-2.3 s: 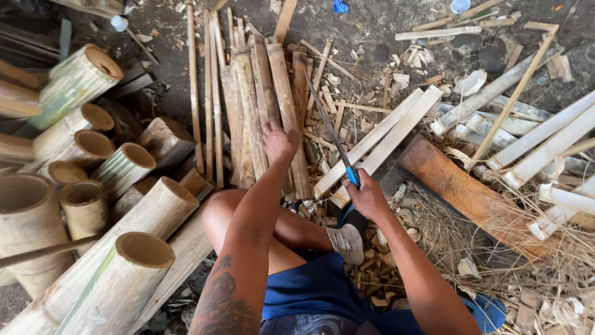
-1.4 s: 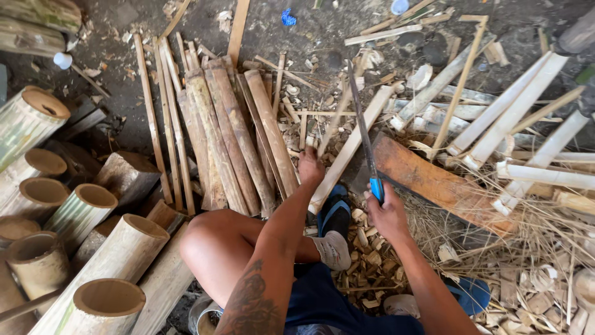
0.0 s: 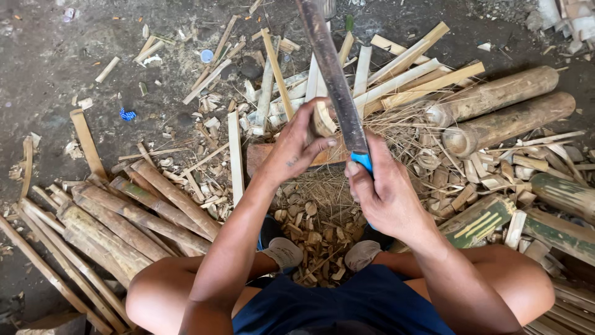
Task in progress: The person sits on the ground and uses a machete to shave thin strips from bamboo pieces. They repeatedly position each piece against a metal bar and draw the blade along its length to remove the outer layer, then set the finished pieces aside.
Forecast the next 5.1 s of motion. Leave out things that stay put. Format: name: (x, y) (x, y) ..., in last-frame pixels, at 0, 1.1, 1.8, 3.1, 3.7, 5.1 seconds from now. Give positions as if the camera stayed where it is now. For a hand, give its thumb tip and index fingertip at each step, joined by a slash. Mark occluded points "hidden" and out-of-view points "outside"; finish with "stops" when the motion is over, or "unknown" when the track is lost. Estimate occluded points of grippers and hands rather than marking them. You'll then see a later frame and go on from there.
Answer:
machete with blue handle: (337, 84) (299, 74) (338, 67) (303, 149) (304, 144) (300, 101)
wide split bamboo piece: (323, 121) (328, 127) (325, 111) (261, 47) (264, 59) (222, 62)
thin yellowish bamboo strip: hidden hidden hidden (300, 49) (339, 74) (339, 74)
left hand: (337, 142)/(327, 96) (340, 137)/(323, 102) outside (283, 54)/(261, 29) (282, 52)/(281, 39) (232, 64)/(203, 34)
right hand: (355, 168)/(353, 131) (371, 161)/(372, 148) (401, 126)/(399, 92) (311, 166)/(317, 156) (309, 164)/(308, 155) (313, 159)/(314, 156)

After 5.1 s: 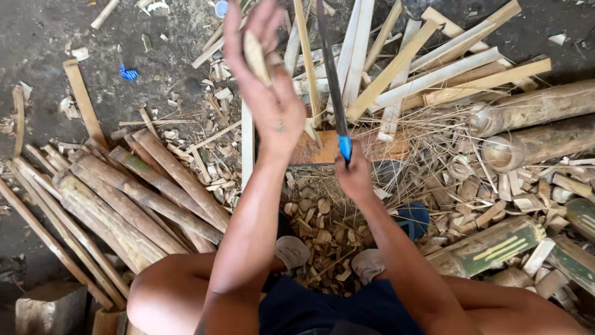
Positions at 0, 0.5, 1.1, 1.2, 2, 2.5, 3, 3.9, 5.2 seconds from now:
machete with blue handle: (334, 88) (319, 124) (338, 153) (337, 155) (313, 136) (315, 131) (302, 91) (337, 150) (328, 134)
wide split bamboo piece: (271, 79) (291, 113) (294, 120) (294, 121) (290, 120) (281, 94) (282, 92) (223, 52) (270, 110)
left hand: (269, 54)/(238, 14) (300, 95)/(287, 86) (293, 97)/(285, 91) (292, 88)/(284, 82) (290, 100)/(279, 76) (284, 73)/(267, 60) (297, 67)/(278, 67) (281, 103)/(253, 85) (256, 79)/(264, 91)
right hand: (339, 158)/(341, 154) (355, 198)/(345, 196) (350, 183)/(342, 193) (348, 180)/(344, 194) (339, 185)/(332, 192) (332, 181)/(329, 189) (327, 170)/(320, 173) (352, 183)/(352, 200) (340, 164)/(337, 181)

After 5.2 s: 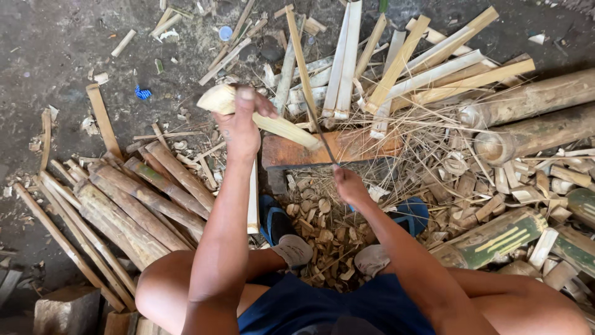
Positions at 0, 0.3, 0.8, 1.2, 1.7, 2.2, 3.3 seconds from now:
machete with blue handle: (323, 140) (313, 138) (296, 122) (303, 126) (320, 146) (274, 164) (241, 176)
wide split bamboo piece: (263, 116) (262, 110) (262, 96) (261, 90) (266, 83) (214, 124) (181, 205)
pale split bamboo slat: (253, 191) (253, 191) (253, 191) (253, 191) (253, 191) (253, 191) (219, 153)
left hand: (245, 86)/(254, 97) (249, 85)/(254, 88) (285, 97)/(264, 84) (274, 79)/(254, 68) (293, 102)/(282, 98) (228, 146)/(207, 142) (260, 198)/(249, 194)
right hand: (335, 168)/(334, 184) (329, 179)/(323, 187) (319, 178)/(310, 184) (323, 171)/(319, 187) (335, 177)/(333, 196) (295, 188)/(301, 202) (264, 198)/(275, 208)

